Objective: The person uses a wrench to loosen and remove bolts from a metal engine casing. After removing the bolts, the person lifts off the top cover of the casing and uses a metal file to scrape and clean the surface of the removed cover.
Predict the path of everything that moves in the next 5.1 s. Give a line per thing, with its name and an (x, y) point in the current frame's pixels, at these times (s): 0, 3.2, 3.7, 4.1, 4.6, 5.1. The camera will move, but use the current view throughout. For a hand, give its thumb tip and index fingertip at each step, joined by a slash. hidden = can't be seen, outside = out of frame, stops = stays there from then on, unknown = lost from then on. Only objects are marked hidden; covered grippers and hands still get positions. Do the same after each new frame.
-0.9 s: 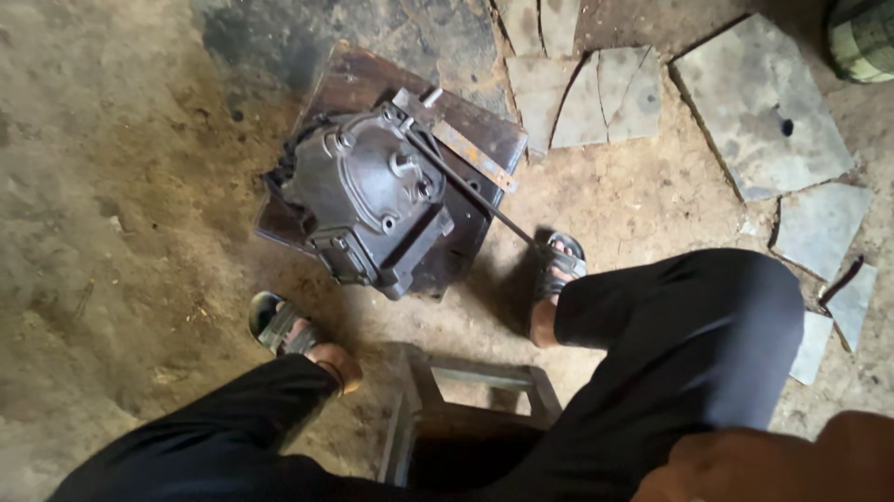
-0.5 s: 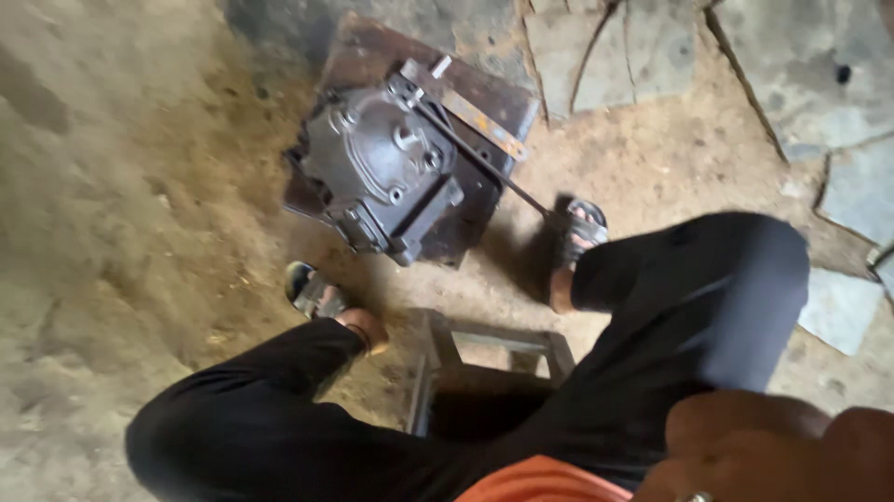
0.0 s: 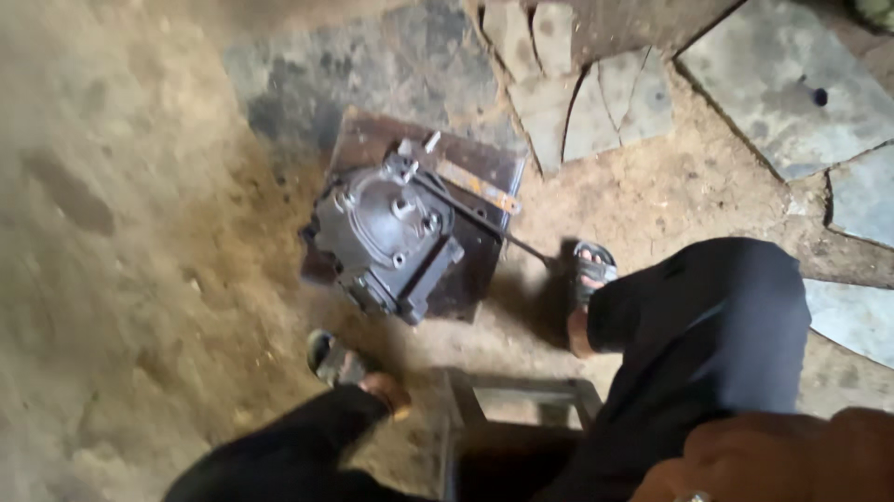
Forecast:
short dark metal bolt: (390, 166) (390, 166) (390, 166) (390, 166) (397, 176) (405, 185)
right hand: (695, 492)/(667, 494) (604, 201)/(590, 197) (562, 179)/(553, 179) (575, 147)/(573, 149) (440, 193)/(438, 184) (414, 194)/(422, 179)

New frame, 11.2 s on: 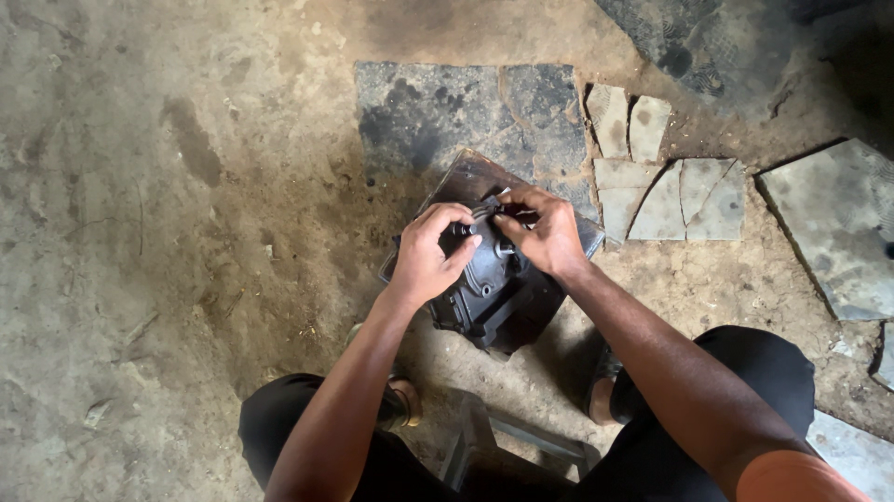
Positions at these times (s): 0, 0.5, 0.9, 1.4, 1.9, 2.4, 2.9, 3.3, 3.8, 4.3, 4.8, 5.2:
short dark metal bolt: (497, 211) (498, 211) (499, 210) (497, 211) (496, 211) (494, 203) (488, 222) (490, 221) (537, 225) (546, 223) (554, 222) (546, 226)
short dark metal bolt: (465, 229) (468, 228) (468, 228) (467, 229) (466, 230) hidden hidden hidden (467, 224) (463, 207) stops
left hand: (475, 237)/(470, 220) (476, 237)/(471, 219) (473, 236)/(473, 219) (474, 237)/(473, 221) (474, 240)/(473, 215) (477, 236)/(472, 210) (481, 237)/(478, 217) (478, 232)/(475, 212) (475, 229)/(472, 212) (464, 212)/(464, 198) (468, 215)/(459, 202) (470, 216)/(459, 206)
right hand: (503, 220)/(503, 204) (501, 218)/(500, 202) (502, 219)/(501, 200) (501, 221)/(501, 201) (501, 217)/(501, 203) (507, 210)/(504, 196) (501, 226)/(493, 218) (510, 219)/(501, 210) (528, 203)/(523, 208) (516, 242)/(519, 240) (554, 228)/(549, 222) (546, 234)/(548, 224)

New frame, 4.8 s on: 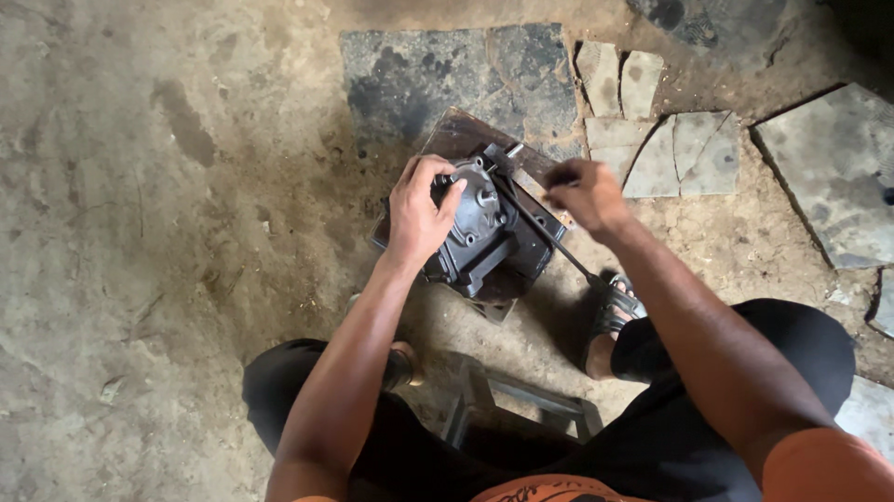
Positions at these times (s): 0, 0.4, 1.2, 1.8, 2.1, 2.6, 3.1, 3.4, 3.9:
short dark metal bolt: (453, 179) (453, 179) (465, 192) (459, 184) stops
left hand: (459, 181)/(449, 167) (461, 181)/(450, 172) (474, 200)/(464, 183) (464, 191)/(458, 172) stops
right hand: (550, 192)/(545, 185) (544, 198)/(545, 188) (539, 213)/(531, 201) (502, 225)/(508, 215) (502, 228)/(507, 216) (501, 230)/(501, 211) (505, 232)/(511, 223) (504, 232)/(510, 213) (504, 235)/(502, 219)

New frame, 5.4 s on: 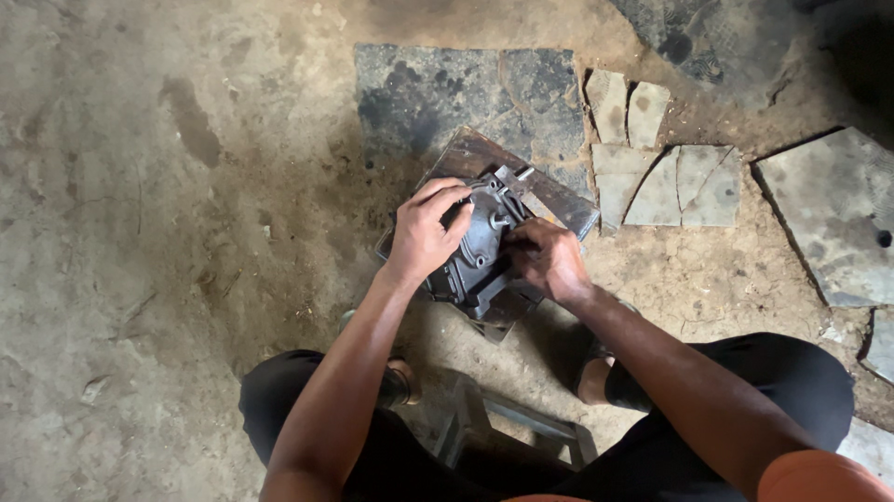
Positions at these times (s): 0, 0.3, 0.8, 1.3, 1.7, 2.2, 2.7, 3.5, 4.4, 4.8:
short dark metal bolt: (467, 199) (471, 200) (428, 169) (436, 176) (441, 179) (448, 183) (446, 182) (528, 192) hidden hidden
short dark metal bolt: (510, 240) (511, 238) (513, 240) (513, 242) (512, 238) (514, 241) (569, 188) (535, 192) hidden hidden
left hand: (469, 205)/(467, 191) (471, 205)/(470, 193) (428, 177)/(432, 156) (425, 175)/(439, 156) (441, 178)/(447, 165) (444, 182)/(450, 168) (445, 184)/(450, 170) (531, 207)/(520, 190) (478, 223)/(475, 192) (494, 277)/(489, 185)
right hand: (515, 254)/(510, 238) (512, 251)/(511, 232) (517, 253)/(515, 232) (518, 255)/(513, 234) (519, 251)/(515, 231) (525, 246)/(520, 232) (584, 190)/(569, 179) (542, 198)/(529, 182) (563, 205)/(567, 195) (562, 209)/(564, 195)

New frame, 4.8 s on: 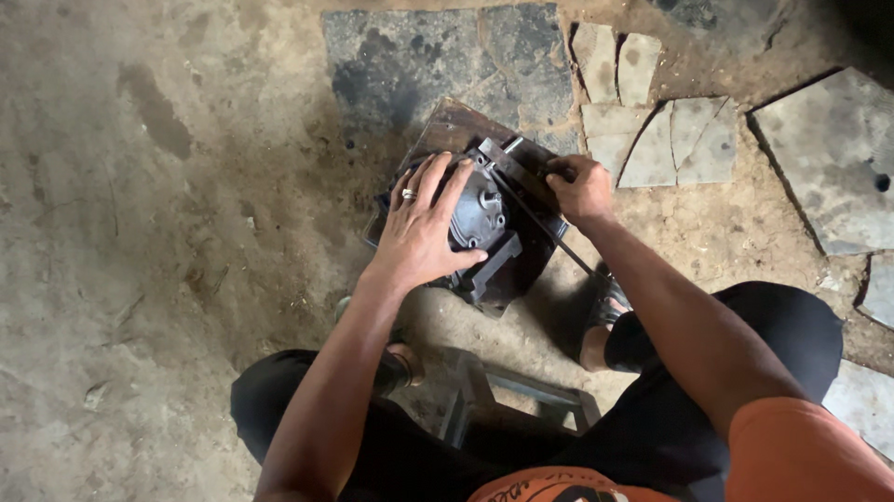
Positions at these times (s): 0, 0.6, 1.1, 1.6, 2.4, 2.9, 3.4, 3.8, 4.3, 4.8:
left hand: (481, 258)/(468, 162) (482, 258)/(463, 150) (477, 251)/(457, 143) (476, 250)/(460, 141) (475, 251)/(444, 154) stops
right hand: (550, 178)/(552, 163) (507, 188)/(507, 177) (481, 203)/(499, 193) (486, 199)/(501, 191) (491, 202)/(502, 192) (492, 204)/(501, 189) (489, 200)/(503, 189) stops

